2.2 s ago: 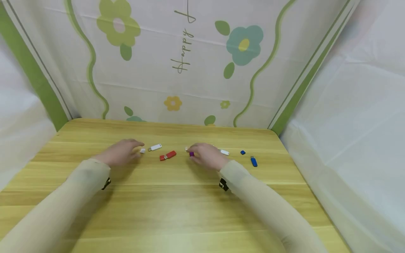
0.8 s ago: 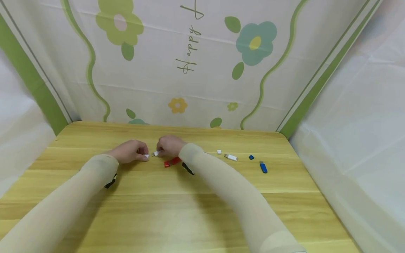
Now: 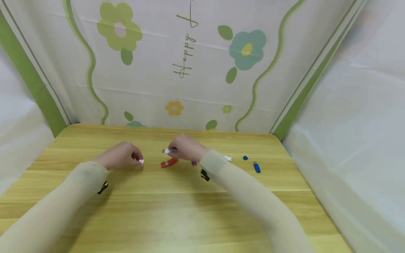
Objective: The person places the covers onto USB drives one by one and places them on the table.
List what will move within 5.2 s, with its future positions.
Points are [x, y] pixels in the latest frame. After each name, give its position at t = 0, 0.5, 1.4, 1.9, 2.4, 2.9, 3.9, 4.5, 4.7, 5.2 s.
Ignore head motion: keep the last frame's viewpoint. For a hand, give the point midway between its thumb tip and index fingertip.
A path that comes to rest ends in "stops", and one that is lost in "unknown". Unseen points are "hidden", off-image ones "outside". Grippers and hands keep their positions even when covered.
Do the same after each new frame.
white USB drive: [168, 151] [200, 173] [224, 190] [223, 198] [224, 203] [222, 207] [216, 211] [209, 212] [207, 212] [200, 212]
white USB cap: [141, 161] [153, 176] [174, 201] [177, 209] [179, 213] stops
left hand: [140, 166] [152, 181] [174, 206] [179, 214] [180, 219] stops
right hand: [169, 157] [199, 178] [222, 194] [221, 202] [222, 208] [221, 211] [214, 216] [207, 216] [205, 217] [197, 217]

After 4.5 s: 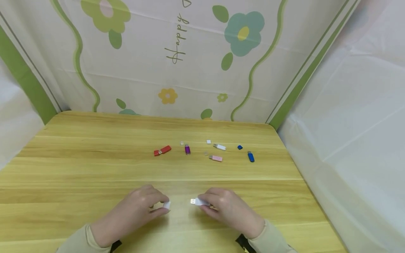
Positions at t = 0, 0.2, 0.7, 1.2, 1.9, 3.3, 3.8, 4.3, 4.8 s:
white USB drive: [200, 202] [197, 202] [190, 202] [186, 203] [185, 202] hidden [184, 202] stops
white USB cap: [166, 205] [166, 205] [168, 204] [169, 202] [171, 202] [175, 203] [176, 202] stops
left hand: [168, 210] [168, 210] [169, 209] [171, 207] [171, 207] [175, 208] [176, 209] [177, 207] [178, 206]
right hand: [198, 206] [195, 207] [188, 207] [185, 207] [184, 207] unknown

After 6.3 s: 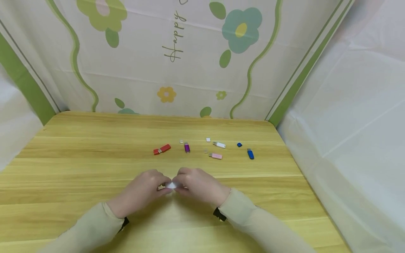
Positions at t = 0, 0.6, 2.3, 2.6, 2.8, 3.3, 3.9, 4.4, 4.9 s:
white USB drive: [174, 186] [160, 173] [136, 150] [135, 150] [134, 150] [135, 149] [134, 150] [136, 150] hidden
white USB cap: [169, 186] [154, 174] [132, 150] [132, 150] [132, 150] [131, 150] [129, 150] [128, 150] hidden
left hand: [171, 190] [155, 177] [128, 151] [129, 150] [128, 150] [126, 150] [129, 152] [129, 154] [143, 153]
right hand: [173, 190] [158, 177] [135, 150] [135, 148] [135, 148] [137, 150] [135, 153] [139, 146] [160, 147]

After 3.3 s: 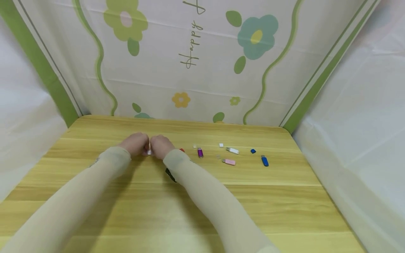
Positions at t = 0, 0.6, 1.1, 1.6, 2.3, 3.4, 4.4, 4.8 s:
red USB drive: [182, 150] [182, 150] [182, 150] [182, 150] [179, 157] [189, 160] [213, 184] [214, 191]
red USB cap: [170, 155] [170, 155] [170, 155] [170, 155] [172, 159] [177, 160] [171, 185] [174, 193]
left hand: [142, 152] [145, 155] [144, 156] [158, 156] [171, 161] [177, 165] [168, 191] [172, 199]
right hand: [152, 152] [150, 155] [155, 149] [175, 150] [177, 158] [186, 164] [209, 188] [211, 196]

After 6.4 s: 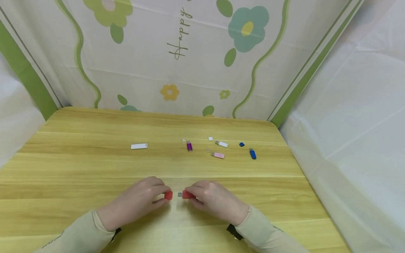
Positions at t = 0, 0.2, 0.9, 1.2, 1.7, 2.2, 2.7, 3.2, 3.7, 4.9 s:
red USB drive: [187, 195] [185, 195] [181, 195] [180, 196] [178, 196] [177, 195] [175, 195] [173, 196] [171, 197] [170, 189]
red USB cap: [168, 195] [169, 196] [169, 196] [169, 197] [169, 196] [169, 195] [167, 195] [165, 196] [164, 197] [162, 189]
left hand: [168, 200] [169, 201] [168, 201] [169, 201] [169, 200] [169, 199] [167, 200] [165, 201] [165, 200] [163, 194]
right hand: [186, 199] [184, 200] [179, 201] [178, 200] [177, 200] [175, 199] [173, 199] [170, 200] [169, 200] [169, 192]

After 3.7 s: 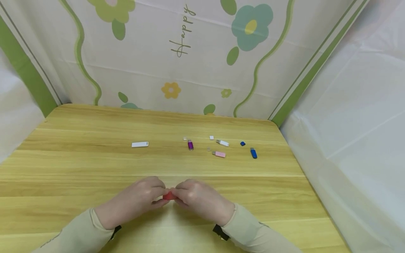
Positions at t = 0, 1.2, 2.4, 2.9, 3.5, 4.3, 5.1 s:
red USB drive: [173, 196] [173, 188] [161, 180] [151, 166] [147, 160] stops
red USB cap: [166, 196] [164, 188] [154, 180] [145, 167] [140, 160] stops
left hand: [167, 200] [166, 193] [154, 186] [145, 173] [140, 166] [140, 164] [140, 163]
right hand: [171, 199] [171, 191] [158, 184] [148, 171] [144, 164] stops

